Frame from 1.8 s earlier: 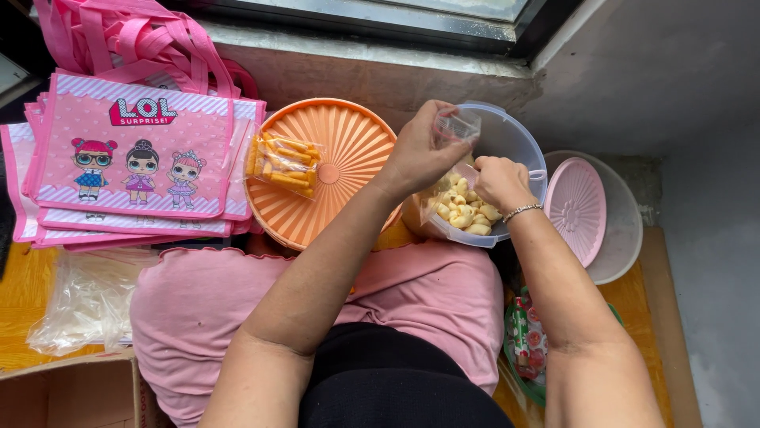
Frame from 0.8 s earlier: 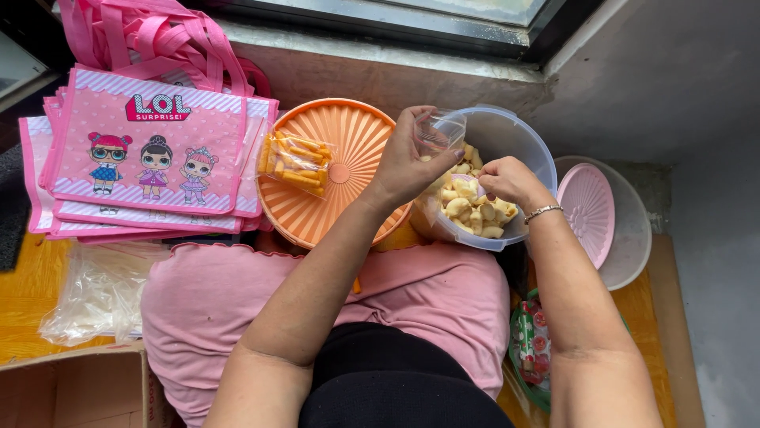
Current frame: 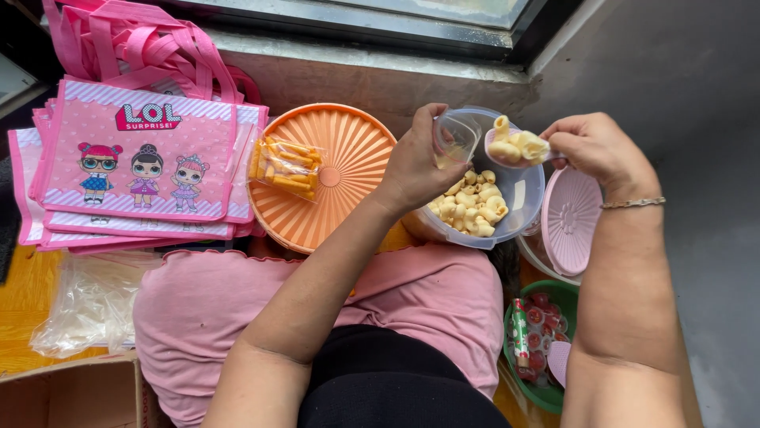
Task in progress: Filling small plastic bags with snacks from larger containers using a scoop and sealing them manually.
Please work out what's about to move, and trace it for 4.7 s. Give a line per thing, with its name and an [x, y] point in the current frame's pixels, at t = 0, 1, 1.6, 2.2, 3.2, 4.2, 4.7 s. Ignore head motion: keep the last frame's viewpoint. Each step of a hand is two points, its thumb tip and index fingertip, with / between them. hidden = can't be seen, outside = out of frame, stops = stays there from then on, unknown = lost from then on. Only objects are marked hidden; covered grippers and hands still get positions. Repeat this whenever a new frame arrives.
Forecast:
small clear zip bag for macaroni snacks: [454, 145] [482, 146] [494, 159] [497, 161] [498, 155] [492, 178] [450, 179]
pink plastic scoop: [518, 149] [517, 110] [540, 132] [583, 129] [596, 143] [550, 154] [525, 134]
left hand: [469, 165]/[446, 111] [495, 167]/[475, 115] [487, 191]/[477, 133] [475, 206]/[485, 151] [470, 171]/[492, 153] [474, 214]/[463, 147] [462, 205]/[463, 164]
right hand: [554, 143]/[537, 149] [526, 133]/[546, 109] [522, 155]/[531, 149] [561, 145]/[566, 143] [567, 151]/[573, 149] [540, 157]/[546, 156] [533, 161]/[525, 147]

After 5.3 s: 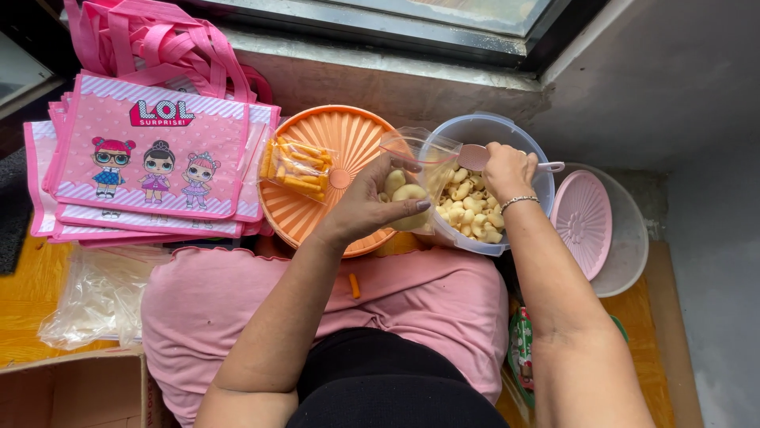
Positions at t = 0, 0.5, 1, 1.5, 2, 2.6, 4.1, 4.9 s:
small clear zip bag for macaroni snacks: [412, 184] [407, 185] [409, 183] [429, 177] [483, 180] [491, 183] [505, 217] [502, 213]
pink plastic scoop: [477, 158] [476, 175] [475, 194] [514, 163] [551, 143] [539, 154] [536, 168] [545, 169]
left hand: [425, 208]/[420, 168] [420, 193]/[410, 157] [428, 195]/[416, 153] [452, 204]/[439, 156] [499, 203]/[504, 160] [503, 211]/[505, 167] [540, 193]/[552, 177] [528, 163]/[528, 144]
right hand: [489, 164]/[487, 156] [471, 209]/[458, 208] [481, 193]/[468, 188] [523, 163]/[509, 152] [582, 139]/[554, 134] [562, 149]/[542, 140] [522, 192]/[529, 181] [541, 199]/[546, 175]

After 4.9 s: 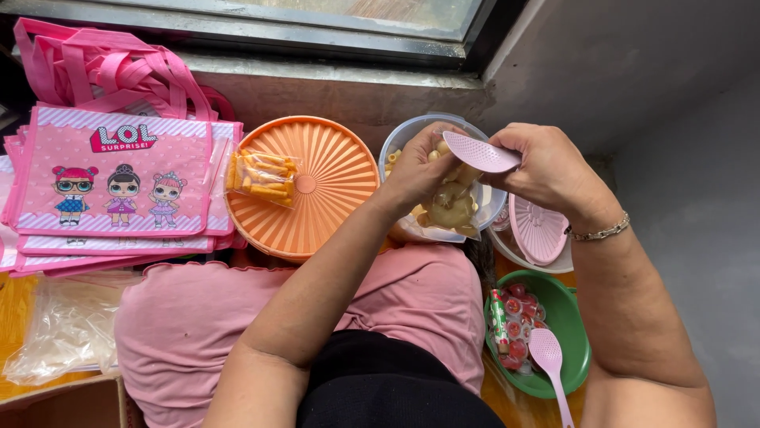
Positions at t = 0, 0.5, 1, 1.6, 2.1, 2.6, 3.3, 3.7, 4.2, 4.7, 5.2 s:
small clear zip bag for macaroni snacks: [452, 197] [445, 194] [438, 190] [429, 201] [434, 194] [425, 217] [423, 202] [430, 204] [425, 199] [420, 214] [413, 212]
pink plastic scoop: [483, 153] [472, 149] [479, 155] [480, 178] [476, 139] [471, 177] [467, 173] [473, 156] [468, 155] [448, 179] [439, 176]
left hand: [468, 149]/[467, 134] [467, 163]/[466, 137] [454, 179]/[446, 148] [451, 184]/[450, 163] [456, 185]/[459, 150] [451, 182]/[461, 165] [434, 154]/[448, 146] [439, 178]/[446, 166] [449, 203]/[438, 152] [444, 190]/[442, 156] [438, 187]/[434, 171]
right hand: [484, 180]/[485, 159] [470, 169]/[472, 165] [461, 162]/[472, 169] [476, 190]/[480, 180] [455, 167]/[461, 179] [458, 202]/[465, 187] [448, 196]/[461, 150] [454, 175]/[464, 178] [448, 169]/[461, 177] [443, 180]/[445, 174] [435, 170]/[434, 175]

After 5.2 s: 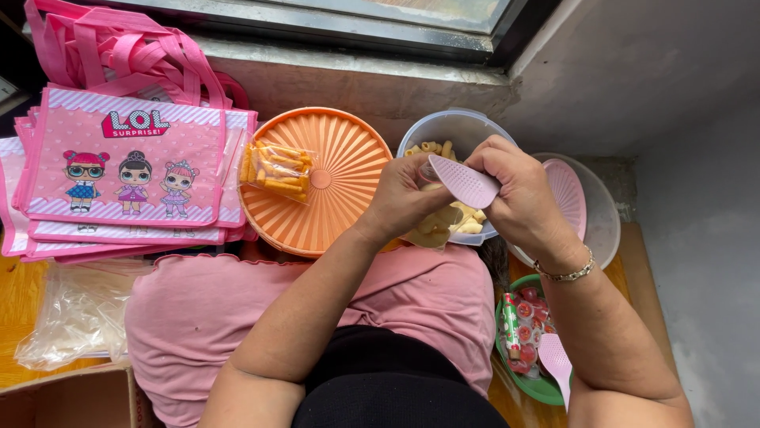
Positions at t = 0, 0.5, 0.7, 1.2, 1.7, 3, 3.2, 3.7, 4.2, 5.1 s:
small clear zip bag for macaroni snacks: [435, 218] [406, 200] [400, 199] [396, 202] [394, 202] [389, 208] [389, 208] [392, 208] [411, 210] [436, 202]
pink plastic scoop: [465, 182] [463, 176] [454, 177] [451, 184] [446, 198] [445, 192] [447, 198] [458, 196] [499, 153] [491, 136]
left hand: [461, 191]/[457, 174] [418, 170]/[405, 152] [413, 177]/[397, 159] [409, 181]/[389, 159] [412, 188]/[389, 159] [406, 196]/[385, 169] [406, 198]/[384, 169] [414, 202]/[394, 170] [439, 204]/[418, 173] [470, 185]/[446, 163]
right hand: [462, 176]/[460, 181] [479, 174]/[479, 179] [473, 176]/[467, 170] [465, 177]/[463, 179] [462, 196]/[455, 193] [460, 182]/[455, 187] [464, 183]/[456, 186] [474, 190]/[467, 189] [517, 147]/[505, 147] [527, 122]/[506, 119]

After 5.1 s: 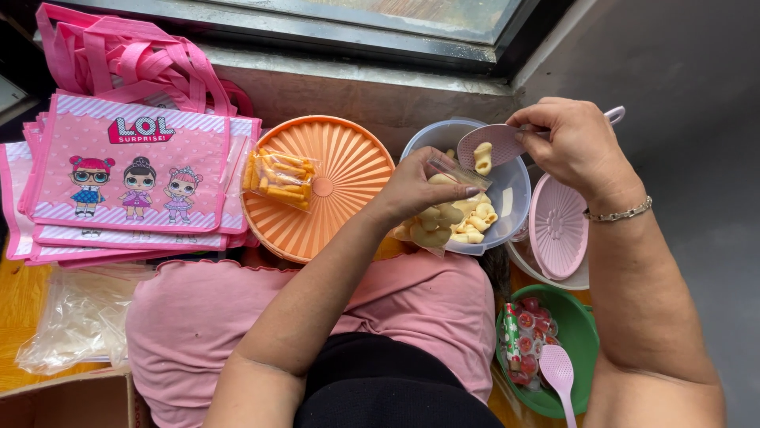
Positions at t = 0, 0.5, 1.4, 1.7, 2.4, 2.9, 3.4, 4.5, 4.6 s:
small clear zip bag for macaroni snacks: [439, 210] [442, 212] [442, 215] [444, 213] [455, 209] [457, 210] [446, 221] [449, 221] [444, 225]
pink plastic scoop: [495, 145] [494, 161] [481, 152] [480, 154] [536, 136] [495, 155] [454, 188] [483, 180] [481, 186]
left hand: [474, 194]/[450, 172] [471, 172]/[457, 163] [473, 184]/[456, 167] [484, 159]/[461, 167] [475, 171]/[476, 165] [476, 172]/[476, 166] [463, 193]/[465, 167] [472, 196]/[475, 169] [472, 213]/[473, 175]
right hand: [532, 132]/[511, 128] [521, 159]/[509, 153] [504, 149]/[499, 139] [502, 150]/[499, 143] [568, 148]/[506, 147] [478, 178]/[486, 173] [485, 198]/[486, 183] [478, 196]/[487, 187] [481, 199]/[486, 191]

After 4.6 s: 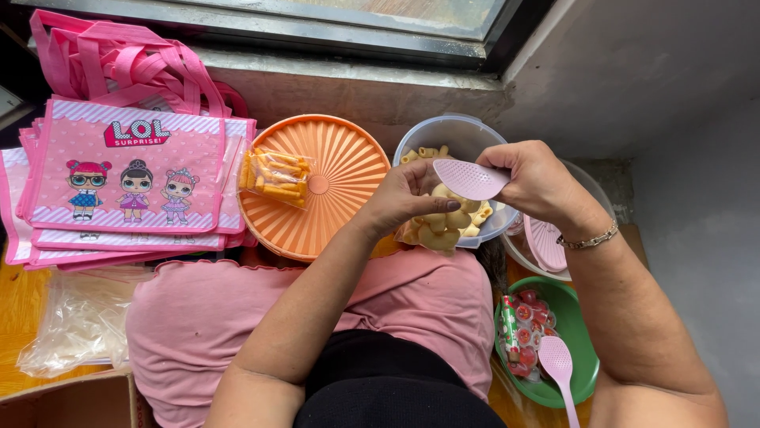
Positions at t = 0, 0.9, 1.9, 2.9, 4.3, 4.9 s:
small clear zip bag for macaroni snacks: [437, 219] [435, 214] [324, 240] [310, 257] [319, 258] [326, 197]
pink plastic scoop: [473, 180] [487, 153] [544, 221] [465, 227] [431, 134] [448, 167]
round pink ribbed lid: [546, 235] [546, 235] [572, 221] [462, 165] [452, 176] [452, 181]
left hand: [464, 205]/[464, 168] [462, 186]/[466, 176] [330, 212]/[327, 203] [315, 224]/[314, 213] [334, 237]/[333, 223] [337, 187]/[332, 159]
right hand: [473, 192]/[477, 184] [459, 182]/[471, 169] [565, 239]/[573, 232] [490, 230]/[476, 218] [457, 139]/[457, 115] [446, 188]/[459, 152]

